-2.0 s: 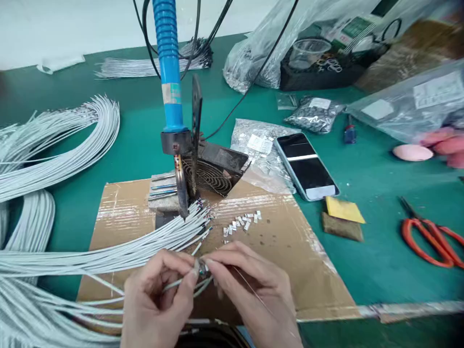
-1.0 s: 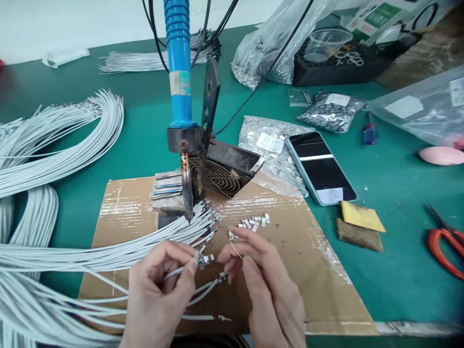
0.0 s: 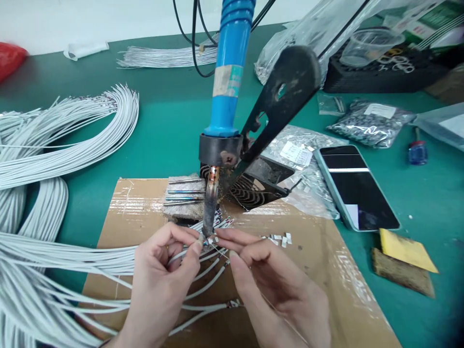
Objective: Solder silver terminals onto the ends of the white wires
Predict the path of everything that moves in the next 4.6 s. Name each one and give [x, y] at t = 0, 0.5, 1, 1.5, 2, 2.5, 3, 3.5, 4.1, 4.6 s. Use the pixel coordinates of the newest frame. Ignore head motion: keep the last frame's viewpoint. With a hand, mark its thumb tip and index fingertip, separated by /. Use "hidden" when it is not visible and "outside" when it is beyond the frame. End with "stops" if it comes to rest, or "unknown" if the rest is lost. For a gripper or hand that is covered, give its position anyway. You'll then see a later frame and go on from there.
right hand: [233, 253]/[235, 275] [228, 252]/[230, 269] [227, 251]/[229, 269] [227, 251]/[228, 269] [227, 251]/[227, 271] [226, 252]/[228, 268] [225, 251]/[227, 267] stops

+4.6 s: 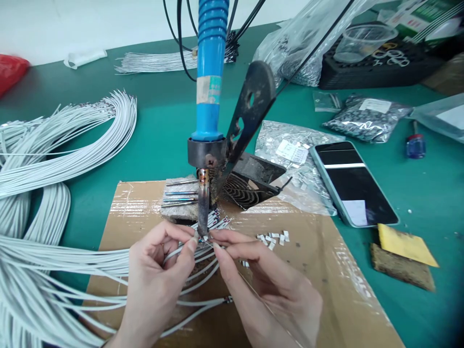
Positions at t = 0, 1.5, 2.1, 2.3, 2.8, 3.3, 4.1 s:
thin solder wire: [252, 292] [251, 294] [247, 297] [247, 297] [268, 315] outside outside
white wire: [173, 253] [173, 255] [172, 256] [173, 256] [184, 290] [188, 343] outside
silver terminal: [205, 239] [206, 239] [205, 239] [205, 239] [217, 271] [224, 312] [224, 326]
left hand: [194, 237]/[194, 245] [192, 241]/[193, 250] [195, 242]/[195, 250] [194, 242]/[194, 248] [207, 271]/[208, 283] [209, 308]/[211, 319] [217, 333]/[210, 342]
right hand: [218, 249]/[219, 264] [216, 249]/[215, 257] [217, 249]/[212, 259] [218, 249]/[213, 258] [229, 263]/[228, 284] [234, 296]/[238, 327] [230, 306]/[235, 335]

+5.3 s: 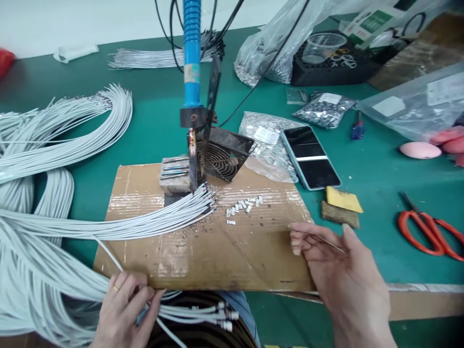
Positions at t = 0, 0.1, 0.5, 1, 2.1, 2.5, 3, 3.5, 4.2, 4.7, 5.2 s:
thin solder wire: [328, 243] [327, 243] [324, 243] [325, 244] [334, 255] [287, 251] [233, 267] [237, 273] [235, 266] [240, 271] [234, 283]
white wire: [165, 329] [161, 324] [147, 323] [147, 323] hidden hidden hidden hidden hidden hidden hidden
white wire: [109, 253] [109, 253] [109, 253] hidden [130, 281] [109, 278] [102, 276] [107, 278] [111, 274] [165, 270] [164, 264]
white wire: hidden hidden hidden hidden [131, 275] [179, 242] [177, 246] [176, 245] [176, 254] [176, 258] [173, 251]
silver terminal: [182, 329] [179, 335] [172, 328] [172, 328] hidden hidden hidden hidden hidden hidden hidden
silver terminal: hidden hidden hidden [261, 200] [258, 203] [243, 229] [190, 253] [191, 254] [193, 257] [197, 263] [191, 250]
left hand: [151, 283]/[155, 299] [141, 289]/[152, 300] [119, 257]/[117, 252] [118, 241]/[126, 237] [200, 298]/[208, 318] [186, 238]/[181, 253] [187, 243]/[179, 261] [187, 244]/[181, 261] [189, 248]/[179, 263] [191, 250]/[183, 267] [190, 242]/[187, 252]
right hand: [339, 220]/[298, 228] [338, 222]/[301, 229] [331, 223]/[295, 228] [334, 223]/[291, 228] [258, 198]/[262, 202] [244, 229]/[246, 228] [191, 248]/[184, 248] [192, 252]/[181, 252] [191, 251]/[185, 255] [196, 257]/[192, 265] [196, 252]/[184, 251]

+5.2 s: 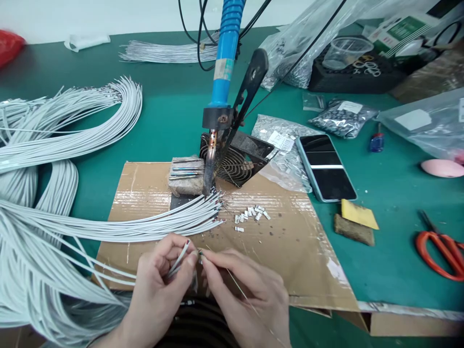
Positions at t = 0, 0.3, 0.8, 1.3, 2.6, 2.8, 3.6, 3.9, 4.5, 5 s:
thin solder wire: [246, 299] [248, 290] [259, 275] [271, 268] [259, 279] [256, 293] [266, 268] [265, 267] [247, 244] [246, 239]
white wire: [173, 273] [176, 268] [178, 267] [177, 263] [178, 257] [178, 257] [184, 255] [184, 253] [181, 232] [181, 217]
white wire: [180, 257] [178, 257] [179, 258] [177, 251] [180, 244] [180, 244] [183, 244] [182, 241] [178, 221] [179, 208]
silver terminal: [201, 258] [202, 260] [207, 263] [223, 251] [209, 254] [210, 255] [212, 247] [211, 245] [210, 222] [208, 205]
left hand: [199, 249]/[195, 259] [207, 252]/[193, 262] [197, 254]/[194, 262] [200, 250]/[193, 261] [209, 245]/[195, 254] [208, 244]/[194, 253] [205, 247]/[206, 256] [205, 245]/[206, 254] [199, 221]/[199, 230] [199, 208]/[200, 213]
right hand: [204, 260]/[192, 259] [204, 257]/[195, 260] [206, 258]/[196, 261] [224, 242]/[214, 241] [212, 256]/[204, 249] [216, 258]/[208, 245] [215, 243]/[209, 238] [215, 241]/[209, 235] [249, 224]/[253, 252] [223, 218]/[226, 228]

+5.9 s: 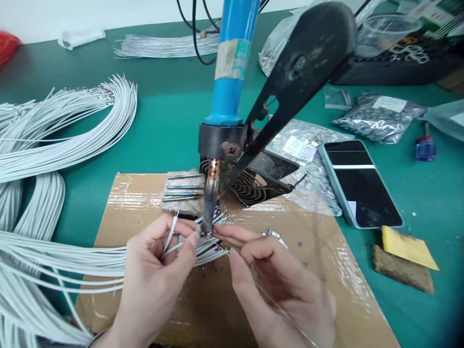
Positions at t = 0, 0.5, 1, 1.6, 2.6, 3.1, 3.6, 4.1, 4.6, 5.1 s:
thin solder wire: [267, 296] [266, 297] [268, 300] [267, 299] [271, 301] [271, 300] [271, 300] [270, 299] [269, 300] [272, 304]
right hand: [228, 250]/[238, 274] [228, 250]/[235, 273] [227, 249]/[232, 272] [227, 252]/[232, 273] [226, 248]/[229, 268] [226, 248]/[228, 268] [224, 249]/[227, 267] stops

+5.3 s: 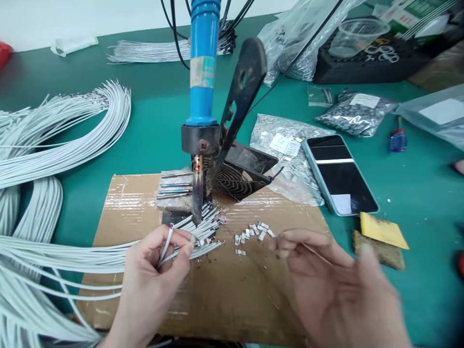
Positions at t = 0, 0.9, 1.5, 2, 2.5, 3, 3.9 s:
thin solder wire: [323, 259] [330, 325] [280, 338] outside [256, 341] [282, 340] outside
white wire: [170, 257] [204, 310] [201, 317] [90, 343] [90, 346] [94, 343] [95, 343]
white wire: [167, 243] [191, 293] [189, 294] [191, 304] [192, 316] [167, 333] [167, 326]
silver terminal: [203, 242] [220, 306] [218, 313] [217, 313] stops
silver terminal: [240, 252] [262, 251] [222, 277] [204, 299] [206, 309] [224, 311] [228, 295]
left hand: [192, 243]/[191, 251] [200, 296]/[195, 292] [195, 291]/[192, 297] [197, 300]/[191, 318] [199, 308]/[192, 331] [206, 317]/[194, 331] [200, 309]/[197, 325]
right hand: [334, 238]/[288, 242] [264, 256]/[264, 249] [222, 281]/[216, 283] [203, 305]/[187, 306] [204, 309]/[191, 313] [224, 307]/[216, 299] [234, 295]/[222, 293]

